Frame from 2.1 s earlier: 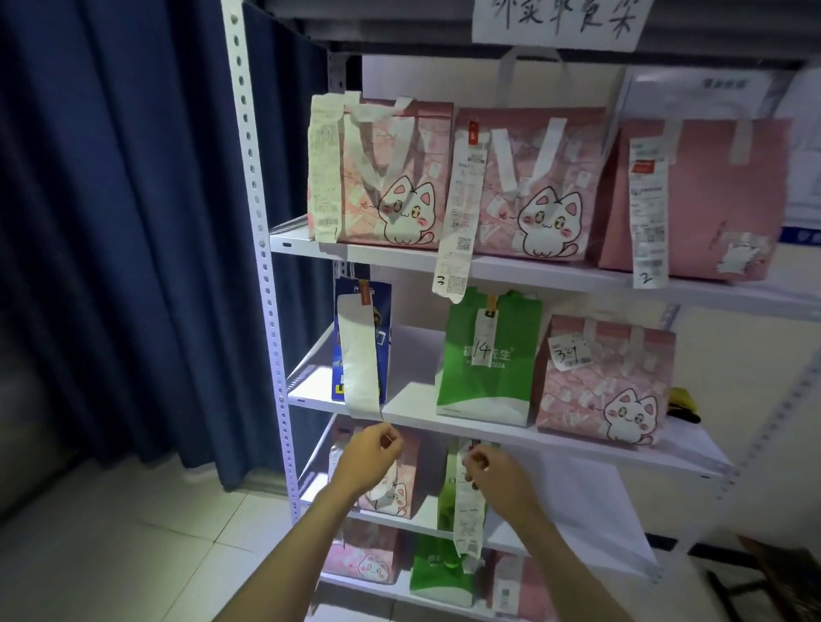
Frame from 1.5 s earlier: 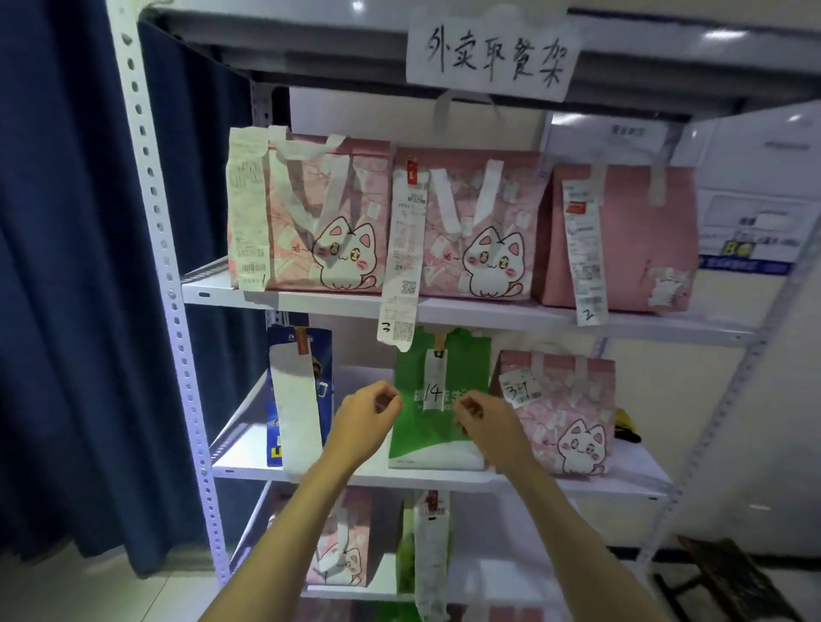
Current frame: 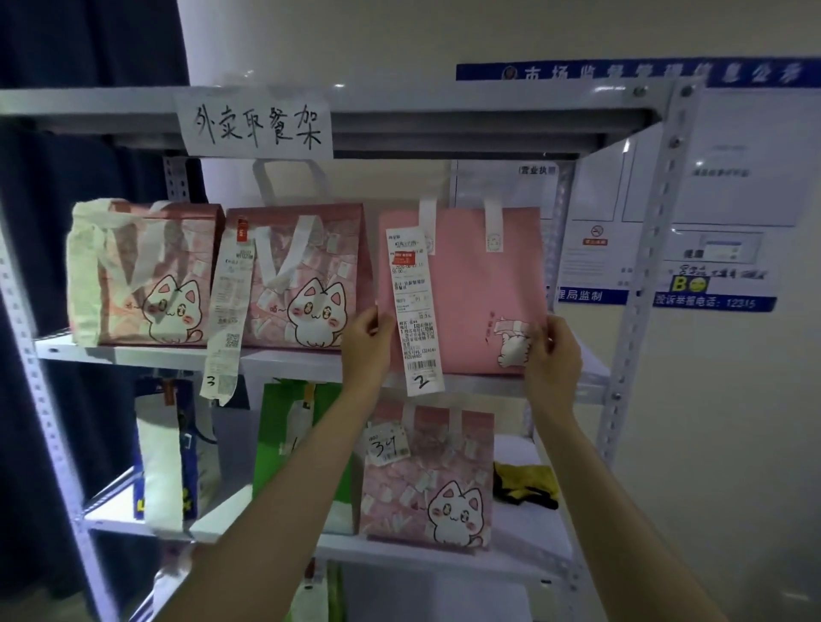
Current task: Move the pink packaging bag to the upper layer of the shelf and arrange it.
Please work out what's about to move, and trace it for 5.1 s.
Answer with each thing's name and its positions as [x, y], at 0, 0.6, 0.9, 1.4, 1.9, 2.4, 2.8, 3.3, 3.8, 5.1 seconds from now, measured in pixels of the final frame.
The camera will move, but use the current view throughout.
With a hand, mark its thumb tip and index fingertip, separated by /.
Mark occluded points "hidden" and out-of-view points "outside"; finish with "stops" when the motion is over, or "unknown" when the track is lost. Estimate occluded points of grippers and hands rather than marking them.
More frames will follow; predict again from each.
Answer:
plain pink bag with receipt marked 2: [462, 292] [388, 343] [192, 406] [36, 355] [47, 334] outside [32, 385] [248, 318] [286, 289] [307, 280]
patterned pink cat bag with receipt marked 3: [295, 276] [295, 276] [295, 276] [295, 276] [300, 280] [303, 297] [385, 314] [486, 297] [494, 298] [479, 289]
left hand: [389, 315]/[398, 329] [263, 367]/[298, 375] [29, 447]/[91, 456] outside outside outside outside [141, 328]/[173, 340] [200, 301]/[221, 312] [235, 299]/[235, 304]
right hand: [541, 326]/[531, 326] [499, 399]/[485, 396] [329, 444]/[333, 437] [322, 355]/[331, 341] [343, 307]/[347, 314] [365, 334]/[357, 342] [456, 377]/[446, 379] [556, 349]/[547, 346] [560, 353]/[549, 343] [524, 353]/[539, 340]

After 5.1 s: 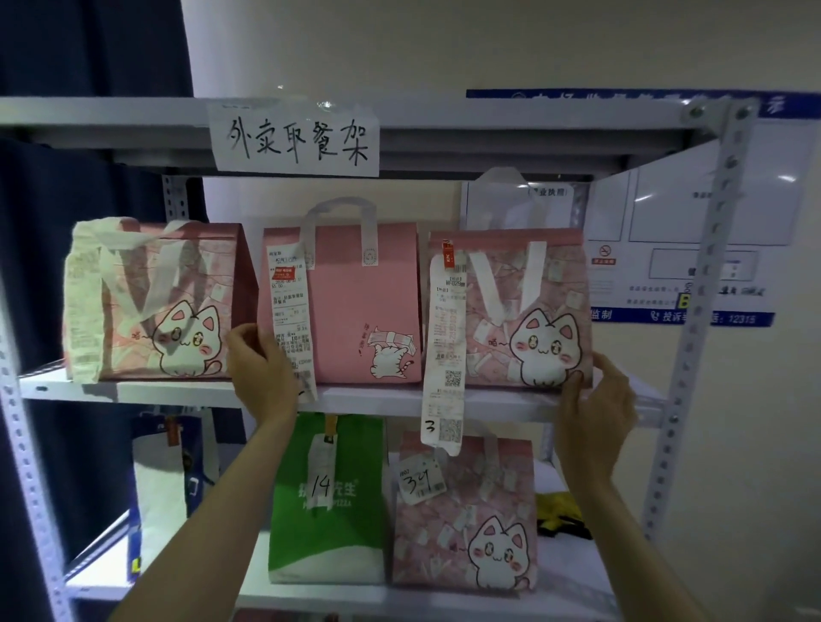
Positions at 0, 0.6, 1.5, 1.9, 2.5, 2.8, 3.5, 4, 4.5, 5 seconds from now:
left hand: [262, 325]/[260, 331] [288, 502]/[289, 505] outside outside outside outside outside outside outside outside
right hand: [578, 376]/[591, 362] [481, 542]/[471, 537] outside outside outside outside outside outside outside outside

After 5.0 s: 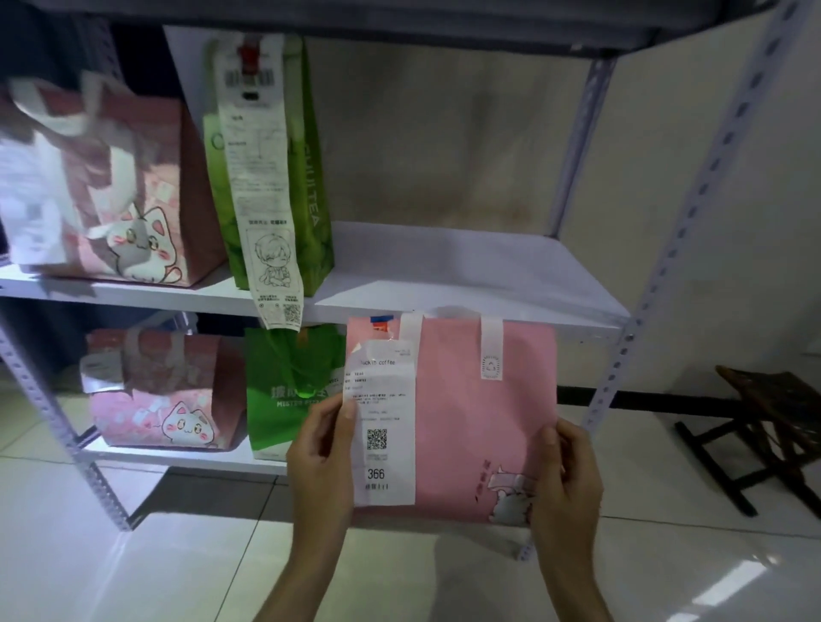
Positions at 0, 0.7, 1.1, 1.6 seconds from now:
plain pink bag with receipt marked 366: [452, 421] [469, 209] [460, 235] [455, 222]
left hand: [347, 407]/[355, 401] [359, 176]/[363, 181] [379, 214]/[385, 220] [394, 238]/[382, 220]
right hand: [547, 430]/[537, 433] [581, 212]/[568, 214] [545, 248]/[544, 235] [516, 278]/[521, 258]

